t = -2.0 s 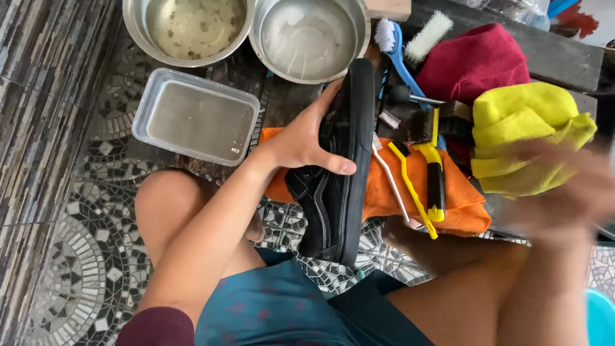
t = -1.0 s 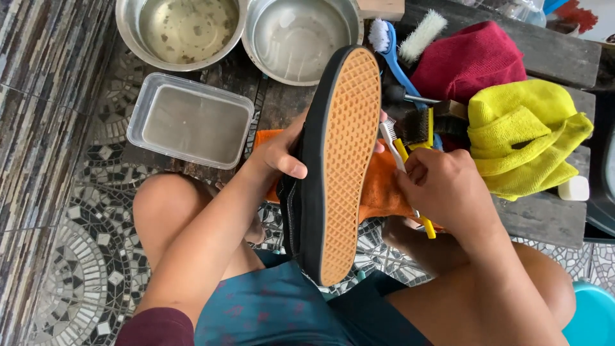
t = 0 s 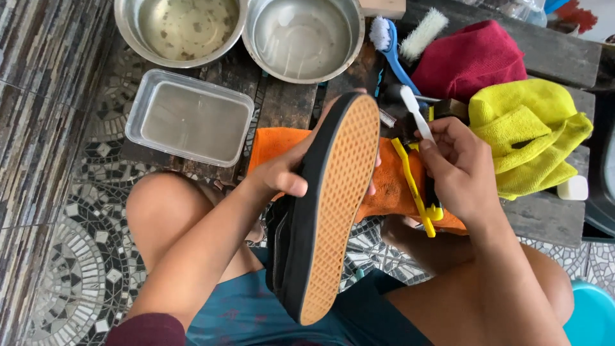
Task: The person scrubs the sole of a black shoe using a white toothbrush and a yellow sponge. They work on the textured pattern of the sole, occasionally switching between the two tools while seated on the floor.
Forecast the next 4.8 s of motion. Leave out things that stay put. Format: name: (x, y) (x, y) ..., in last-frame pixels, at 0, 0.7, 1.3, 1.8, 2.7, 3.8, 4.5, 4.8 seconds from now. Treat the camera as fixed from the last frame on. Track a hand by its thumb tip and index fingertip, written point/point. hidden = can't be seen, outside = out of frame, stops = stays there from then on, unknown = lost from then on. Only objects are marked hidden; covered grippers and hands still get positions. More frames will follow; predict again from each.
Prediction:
black shoe with tan sole: (329, 207) (324, 192) (325, 183) (325, 185) (324, 188) (312, 205) (312, 198) (310, 205)
white toothbrush: (428, 136) (425, 126) (416, 121) (412, 118) (413, 117) (401, 131) (420, 125) (417, 129)
left hand: (303, 188)/(362, 119) (324, 150)/(370, 118) (326, 137)/(367, 117) (327, 137)/(367, 116) (327, 139)/(366, 114) (301, 133)/(332, 134) (299, 139)/(375, 97) (295, 150)/(330, 141)
right hand: (425, 143)/(420, 139) (413, 118)/(400, 127) (402, 121)/(399, 120) (392, 117)/(393, 116) (393, 117)/(394, 118) (384, 120)/(378, 120) (409, 115)/(404, 123) (405, 117)/(405, 121)

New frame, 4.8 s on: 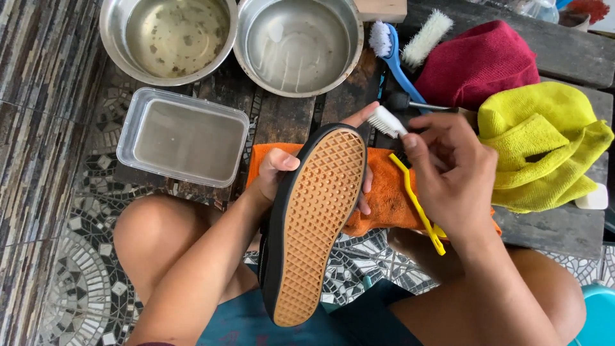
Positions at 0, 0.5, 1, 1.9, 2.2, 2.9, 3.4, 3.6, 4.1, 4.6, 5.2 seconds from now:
black shoe with tan sole: (311, 223) (310, 222) (314, 223) (321, 221) stops
white toothbrush: (423, 148) (393, 156) (383, 165) (385, 173) (387, 173) (408, 152) (460, 115) (484, 109) (451, 146) (446, 153) (448, 172)
left hand: (294, 166)/(331, 154) (304, 162)/(359, 129) (311, 156)/(379, 116) (285, 144)/(326, 120) (287, 148)/(328, 125) (284, 156)/(325, 131) (283, 162)/(324, 136) (283, 163)/(325, 137) (285, 168)/(324, 142) stops
right hand: (410, 132)/(410, 135) (380, 150)/(388, 154) (375, 151)/(379, 153) (372, 163)/(377, 165) (374, 159)/(379, 162) (389, 147)/(391, 154) (449, 123)/(442, 115) (473, 119)/(458, 111) (429, 141)/(429, 138) (421, 146)/(421, 144) (423, 153)/(414, 158)

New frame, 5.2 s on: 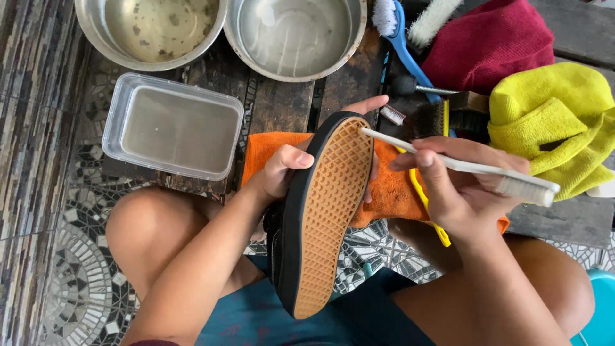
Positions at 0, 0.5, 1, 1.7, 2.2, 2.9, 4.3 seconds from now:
white toothbrush: (454, 163) (454, 154) (488, 176) (425, 173) (442, 141) (411, 144) (404, 145)
left hand: (282, 160)/(321, 129) (284, 160)/(323, 129) (315, 162)/(376, 103) (321, 168)/(381, 100) (319, 169)/(379, 104) (316, 164)/(381, 98) (320, 164)/(381, 98)
right hand: (426, 143)/(416, 148) (421, 138)/(411, 141) (448, 161)/(442, 181) (407, 178)/(407, 194) (424, 133)/(411, 150) (392, 134)/(384, 130) (390, 138)/(387, 140)

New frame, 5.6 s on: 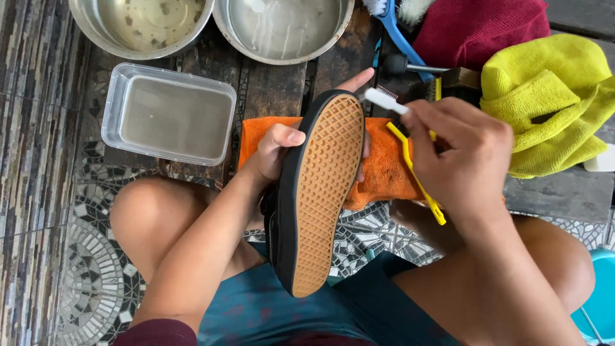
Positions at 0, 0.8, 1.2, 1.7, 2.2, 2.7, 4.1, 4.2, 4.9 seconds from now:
white toothbrush: (418, 118) (417, 115) (425, 111) (419, 110) (427, 104) (413, 115) (395, 131) (390, 136) (419, 115)
left hand: (305, 140)/(370, 73) (307, 140)/(368, 73) (308, 140)/(369, 73) (317, 141)/(372, 77) (321, 142)/(373, 76) (331, 142)/(376, 80) (332, 138)/(371, 82) (332, 138)/(369, 83) (316, 141)/(370, 77)
right hand: (405, 114)/(400, 116) (404, 112)/(399, 113) (418, 104)/(412, 103) (397, 105)/(402, 105) (368, 97)/(381, 107) (374, 108)/(414, 126) (368, 91)/(402, 124) (367, 93)/(397, 125) (372, 95)/(407, 125)

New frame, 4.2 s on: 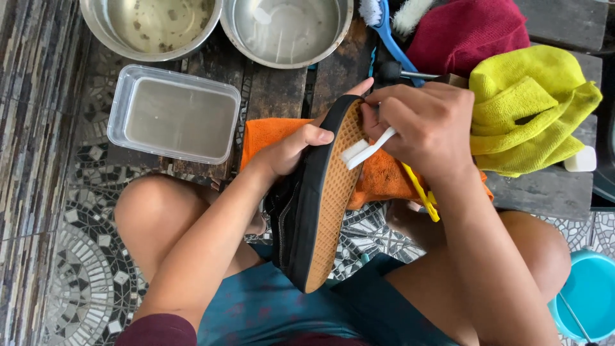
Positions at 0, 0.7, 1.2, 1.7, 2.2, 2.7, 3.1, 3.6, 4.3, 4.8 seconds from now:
white toothbrush: (387, 135) (403, 111) (383, 128) (395, 119) (404, 68) (406, 108) (391, 115) (389, 122) (389, 132) (387, 135)
left hand: (334, 136)/(367, 87) (320, 138)/(368, 81) (329, 135)/(365, 90) (317, 137)/(367, 86) (302, 135)/(359, 83) (298, 137)/(363, 84) (290, 137)/(346, 110) (296, 139)/(336, 139) (303, 139)/(372, 110) (310, 138)/(358, 124)
right hand: (366, 95)/(394, 124) (370, 98)/(403, 124) (366, 91)/(400, 125) (374, 89)/(398, 121) (405, 94)/(402, 97) (395, 126)/(411, 70) (379, 133)/(376, 93) (382, 135)/(372, 110) (387, 137)/(375, 122) (393, 141)/(380, 139)

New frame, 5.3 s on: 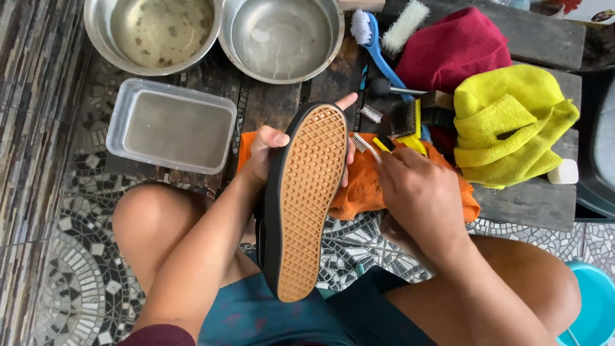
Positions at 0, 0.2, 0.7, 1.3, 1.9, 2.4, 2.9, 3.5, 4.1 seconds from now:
slim yellow brush: (396, 171) (396, 171) (401, 180) (409, 134) (366, 117) (354, 116) (369, 123) (368, 136) (378, 137)
left hand: (300, 130)/(351, 120) (302, 123)/(354, 115) (306, 115)/(361, 119) (303, 123)/(352, 136) (307, 123)/(349, 148) (309, 124)/(347, 148) (314, 126)/(358, 138) (313, 127)/(354, 134) (310, 125)/(348, 131)
right hand: (384, 163)/(382, 154) (383, 171)/(390, 160) (390, 165)/(392, 165) (423, 128)/(419, 137) (350, 120)/(362, 127) (346, 120)/(358, 126) (348, 119)/(364, 122) (350, 122)/(367, 127) (351, 127)/(365, 134)

